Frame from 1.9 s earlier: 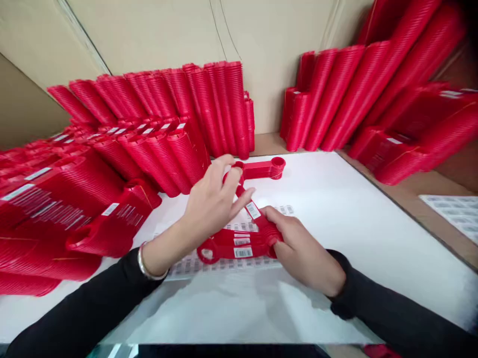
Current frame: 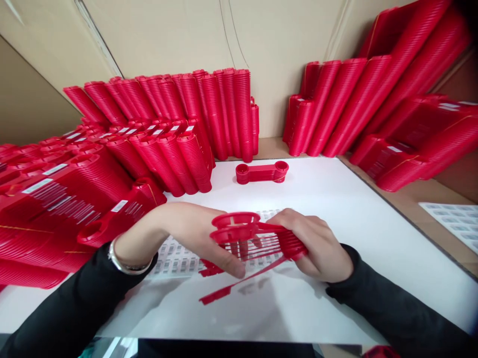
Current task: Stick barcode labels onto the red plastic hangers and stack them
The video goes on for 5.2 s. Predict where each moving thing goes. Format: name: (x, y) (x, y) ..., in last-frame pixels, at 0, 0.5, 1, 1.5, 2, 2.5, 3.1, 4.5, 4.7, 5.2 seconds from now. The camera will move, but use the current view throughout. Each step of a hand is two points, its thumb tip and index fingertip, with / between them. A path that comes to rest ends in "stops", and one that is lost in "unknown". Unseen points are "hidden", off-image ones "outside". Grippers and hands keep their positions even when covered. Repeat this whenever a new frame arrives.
bunch of red plastic hangers: (255, 249) (255, 240) (251, 230) (251, 234) (249, 233) (249, 236) (253, 236) (256, 220) (256, 228) (252, 238)
left hand: (240, 271)/(242, 270) (249, 285)/(248, 270) (246, 213)/(251, 213) (247, 219)/(248, 224) (264, 205)/(259, 210) (265, 207)/(261, 213) (268, 211)/(259, 202) (246, 197)/(252, 200) (256, 210)/(254, 212) (250, 221)/(251, 229)
right hand: (289, 238)/(267, 230) (283, 234)/(263, 224) (285, 232)/(268, 225) (281, 232)/(267, 228) (282, 233)/(271, 228) (284, 236)/(271, 228) (286, 239)/(273, 228) (292, 229)/(276, 220) (288, 232)/(273, 223) (283, 235)/(267, 230)

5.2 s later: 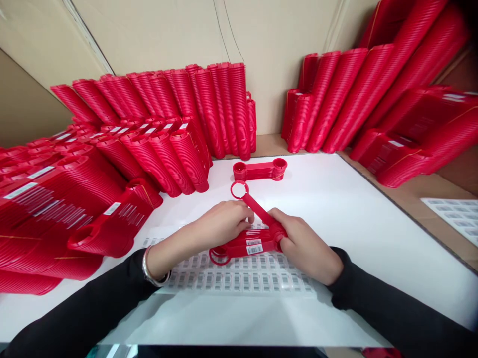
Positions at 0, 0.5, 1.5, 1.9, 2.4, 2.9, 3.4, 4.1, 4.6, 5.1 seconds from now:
bunch of red plastic hangers: (250, 239) (247, 238) (250, 241) (246, 244) (253, 231) (252, 232) (255, 233) (258, 233) (261, 203) (269, 196)
left hand: (247, 221)/(249, 229) (257, 210)/(254, 215) (264, 215)/(255, 206) (258, 203)/(246, 184) (248, 234)/(252, 211) (251, 246)/(239, 230) (252, 239)/(240, 238) (245, 233)/(240, 235) (247, 211)/(252, 195) (254, 202)/(257, 196)
right hand: (281, 235)/(266, 230) (282, 235)/(268, 230) (285, 243)/(268, 234) (284, 243)/(266, 236) (287, 230)/(271, 226) (282, 231)/(272, 230) (278, 232)/(265, 230) (261, 238)/(254, 228) (271, 206)/(272, 201) (282, 194)/(281, 184)

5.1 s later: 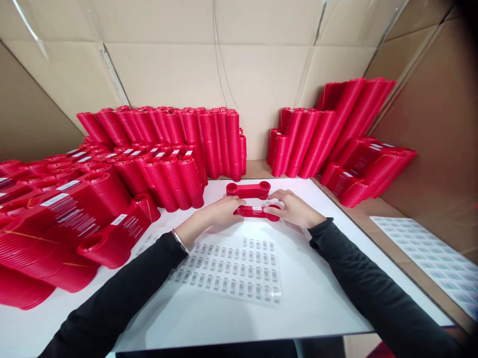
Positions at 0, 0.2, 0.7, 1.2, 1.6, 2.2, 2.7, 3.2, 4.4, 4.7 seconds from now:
bunch of red plastic hangers: (255, 212) (256, 212) (255, 211) (255, 213) (297, 202) (301, 200) stops
bunch of red plastic hangers: (248, 190) (248, 190) (248, 190) (248, 190) (248, 191) (249, 191) (242, 197) (238, 201) (235, 205) (241, 201)
thin rubber band: hidden hidden hidden hidden hidden hidden hidden (260, 200) (266, 191) (267, 193)
left hand: (243, 217)/(246, 212) (249, 215)/(248, 215) (242, 213)/(246, 211) (244, 214)/(247, 206) (238, 193)/(240, 182) (238, 199)/(241, 196) (233, 208)/(233, 203) (225, 211)/(226, 208) (226, 208)/(222, 206) (229, 202)/(227, 203)
right hand: (265, 210)/(266, 202) (262, 216)/(261, 217) (262, 217)/(261, 215) (263, 218)/(263, 216) (298, 206)/(302, 206) (301, 197)/(306, 200) (279, 194)/(278, 190) (260, 201)/(257, 203) (265, 191)/(263, 187) (263, 193)/(255, 187)

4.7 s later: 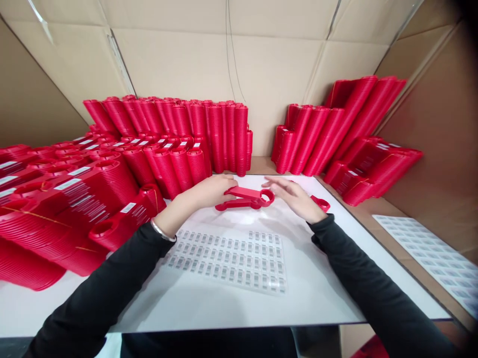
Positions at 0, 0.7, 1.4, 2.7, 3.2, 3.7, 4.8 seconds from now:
bunch of red plastic hangers: (248, 194) (252, 194) (287, 180) (260, 206) (260, 206) (260, 206) (263, 211)
left hand: (237, 194)/(234, 196) (254, 174)/(252, 167) (241, 168)/(244, 162) (264, 207)/(262, 211) (264, 207)/(262, 212) (264, 209)/(257, 205) (255, 214)/(254, 219)
right hand: (271, 187)/(263, 181) (267, 223)/(259, 222) (292, 216)/(286, 212) (274, 227)/(269, 226) (275, 226)/(270, 225) (274, 229)/(271, 227) (282, 225)/(274, 224)

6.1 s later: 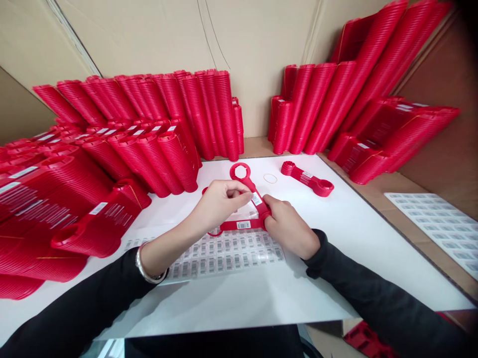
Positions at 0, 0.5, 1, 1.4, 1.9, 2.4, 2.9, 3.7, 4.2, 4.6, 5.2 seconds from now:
bunch of red plastic hangers: (251, 207) (251, 207) (252, 208) (245, 218) (250, 201) (248, 214) stops
left hand: (255, 195)/(253, 200) (255, 195)/(254, 200) (253, 198)/(249, 197) (249, 185)/(239, 170) (229, 184)/(241, 179) (250, 214)/(254, 219) (252, 201)/(251, 207) stops

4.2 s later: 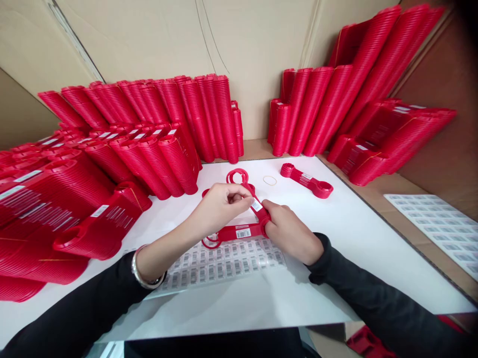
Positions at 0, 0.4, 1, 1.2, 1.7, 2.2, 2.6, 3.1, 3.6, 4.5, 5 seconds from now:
bunch of red plastic hangers: (249, 215) (249, 214) (248, 215) (250, 214) (237, 229) (244, 216) (249, 220) (249, 228) (247, 226) (245, 230) (245, 230)
left hand: (255, 199)/(253, 206) (255, 202)/(254, 207) (253, 201)/(251, 207) (252, 202)/(249, 202) (248, 189)/(233, 177) (225, 179)/(235, 172) (250, 215)/(255, 212) (243, 223)/(248, 228) (251, 217)/(250, 220) (256, 207)/(252, 213) (254, 207)/(250, 206)
right hand: (270, 220)/(261, 219) (270, 220)/(262, 218) (270, 221)/(262, 219) (268, 221)/(262, 220) (265, 231)/(257, 231) (270, 221)/(262, 219) (278, 222)/(269, 219) (278, 227)/(272, 227) (273, 230)/(264, 227) stops

